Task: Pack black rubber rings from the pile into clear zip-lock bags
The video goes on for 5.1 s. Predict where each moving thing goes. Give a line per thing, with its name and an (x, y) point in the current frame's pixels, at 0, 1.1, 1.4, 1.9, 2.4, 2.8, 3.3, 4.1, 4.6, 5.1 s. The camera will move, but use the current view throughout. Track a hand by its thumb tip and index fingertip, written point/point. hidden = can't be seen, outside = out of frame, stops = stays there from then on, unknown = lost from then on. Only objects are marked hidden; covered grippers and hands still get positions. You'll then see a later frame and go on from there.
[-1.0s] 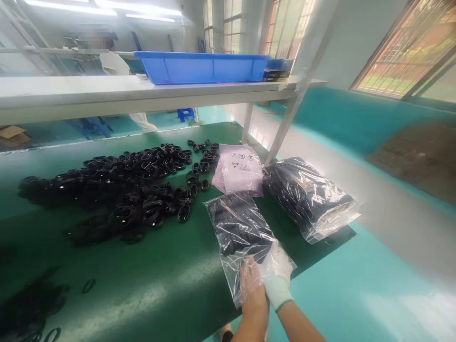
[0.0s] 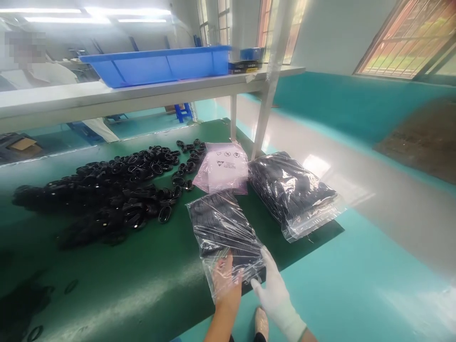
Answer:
left hand: (236, 271)/(229, 255) (242, 273)/(235, 261) (241, 273)/(233, 260) (248, 274)/(240, 263) (247, 275)/(238, 256) (239, 272)/(232, 260) (233, 280)/(231, 269) (241, 274)/(237, 266) unknown
right hand: (260, 280)/(261, 250) (265, 288)/(263, 260) (267, 286)/(264, 262) (270, 297)/(256, 271) (268, 293)/(248, 264) (277, 293)/(266, 272) (257, 297)/(245, 275) (252, 279)/(239, 254) (256, 273)/(235, 256) (261, 286)/(240, 271)

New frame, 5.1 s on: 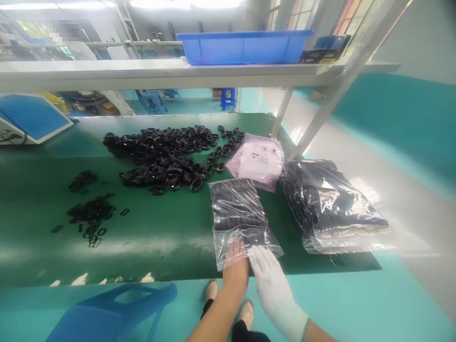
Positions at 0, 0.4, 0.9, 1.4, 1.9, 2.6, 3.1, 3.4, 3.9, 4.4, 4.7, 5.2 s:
clear zip-lock bag of black rings: (242, 220) (241, 220) (240, 222) (240, 222) (238, 223) (230, 227) stops
stack of black rubber rings: hidden hidden hidden hidden hidden hidden hidden (164, 211) (161, 220) (159, 222) stops
right hand: (266, 272)/(249, 252) (250, 275)/(240, 254) (242, 268)/(240, 246) (243, 263)/(246, 233) (248, 280)/(242, 273) (165, 231)/(169, 228) (167, 239)/(173, 233) (172, 222)/(173, 222) (167, 226)/(169, 214) (160, 224)/(167, 216) (157, 224)/(161, 216) (155, 222)/(161, 219)

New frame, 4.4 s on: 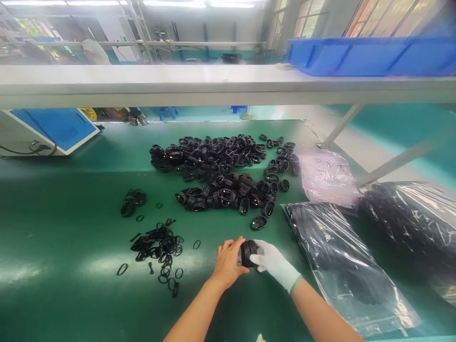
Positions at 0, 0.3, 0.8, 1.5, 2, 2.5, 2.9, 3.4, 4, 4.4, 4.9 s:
stack of black rubber rings: (249, 254) (247, 253) (246, 251) (243, 254) (242, 253) (240, 252) (241, 253) (240, 254) stops
small bunch of black rubber rings: hidden (225, 198) (227, 197) (232, 257) hidden hidden hidden hidden hidden hidden hidden
small bunch of black rubber rings: hidden hidden hidden hidden (216, 201) (220, 201) (216, 247) (226, 258) hidden hidden hidden
black oval rubber ring: hidden hidden hidden hidden hidden hidden (222, 219) (222, 219) (222, 219) (215, 235) (219, 257)
left hand: (246, 274)/(244, 242) (246, 272)/(243, 239) (234, 204)/(220, 193) (238, 273)/(235, 242) (238, 273)/(235, 242) (214, 206)/(215, 198) (214, 248)/(216, 233) (227, 274)/(227, 245) (230, 253)/(226, 234) (209, 238)/(220, 230) (213, 273)/(223, 243)
right hand: (253, 257)/(249, 244) (252, 257)/(245, 245) (247, 255)/(245, 248) (246, 254)/(244, 249) (242, 258)/(244, 247) (241, 258)/(244, 249) (241, 258)/(245, 248) (241, 258)/(245, 248) (235, 260)/(246, 248) stops

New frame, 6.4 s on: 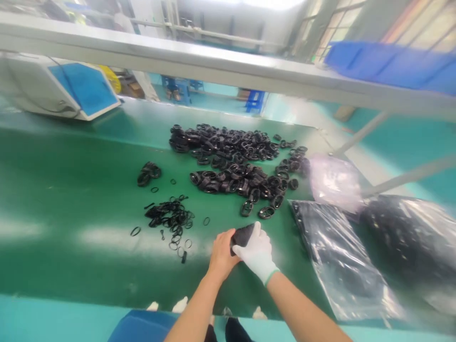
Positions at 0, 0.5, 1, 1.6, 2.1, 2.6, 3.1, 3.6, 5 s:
clear zip-lock bag of black rings: (338, 255) (338, 255) (338, 255) (355, 256) (351, 250) (341, 246) (336, 246) (335, 245) (337, 239)
stack of black rubber rings: (242, 237) (238, 232) (344, 324) (349, 315) (341, 288) (334, 286) (338, 292) (332, 279) (325, 263)
left hand: (235, 256)/(233, 232) (235, 244)/(231, 225) (313, 290)/(305, 269) (341, 304)/(344, 306) (345, 306)/(348, 314) (333, 300)/(337, 304) (330, 295)/(333, 303) (321, 287)/(323, 293) (334, 270)/(329, 255)
right hand: (235, 248)/(258, 224) (234, 239)/(254, 220) (345, 334)/(349, 302) outside/(355, 290) (345, 292)/(355, 271) (333, 286)/(357, 268) (336, 303)/(355, 275) (335, 288)/(356, 271) (353, 294)/(348, 275)

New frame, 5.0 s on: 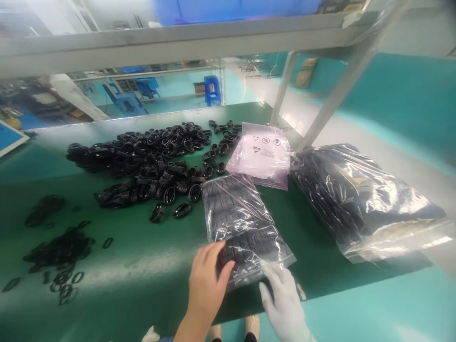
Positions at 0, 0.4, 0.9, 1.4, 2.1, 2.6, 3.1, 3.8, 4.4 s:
stack of black rubber rings: (235, 257) (233, 258) (233, 258) (233, 258) (229, 250) hidden hidden hidden hidden
left hand: (230, 268)/(228, 250) (215, 287)/(218, 292) (214, 293)/(219, 302) (212, 293)/(216, 303) (224, 251)/(217, 236) (216, 300)/(216, 301) (208, 296)/(215, 304) (201, 299)/(203, 310) (211, 280)/(208, 296)
right hand: (263, 285)/(258, 264) (248, 282)/(244, 265) (239, 288)/(229, 276) (231, 287)/(220, 274) (241, 281)/(236, 258) (243, 303)/(229, 290) (231, 288)/(220, 275) (241, 288)/(231, 280) (283, 257)/(284, 262)

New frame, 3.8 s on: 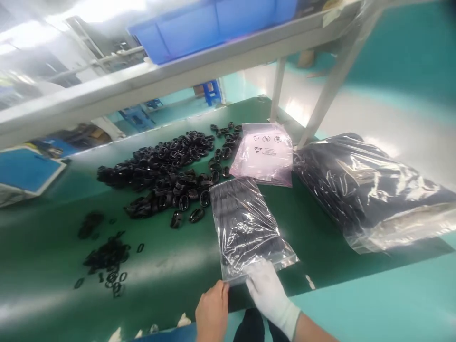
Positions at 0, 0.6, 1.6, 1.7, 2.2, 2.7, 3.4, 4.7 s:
left hand: (220, 290)/(223, 299) (226, 274)/(225, 288) (240, 249)/(237, 258) (269, 228)/(268, 235) (303, 247)/(301, 247) (306, 246)/(303, 245) (306, 247)/(304, 245) (316, 243)/(313, 240)
right hand: (252, 280)/(243, 274) (288, 251)/(290, 255) (298, 244)/(298, 249) (297, 244)/(298, 249) (299, 245)/(299, 248) (296, 239)/(298, 245) (291, 246)/(292, 250) (263, 273)/(266, 288)

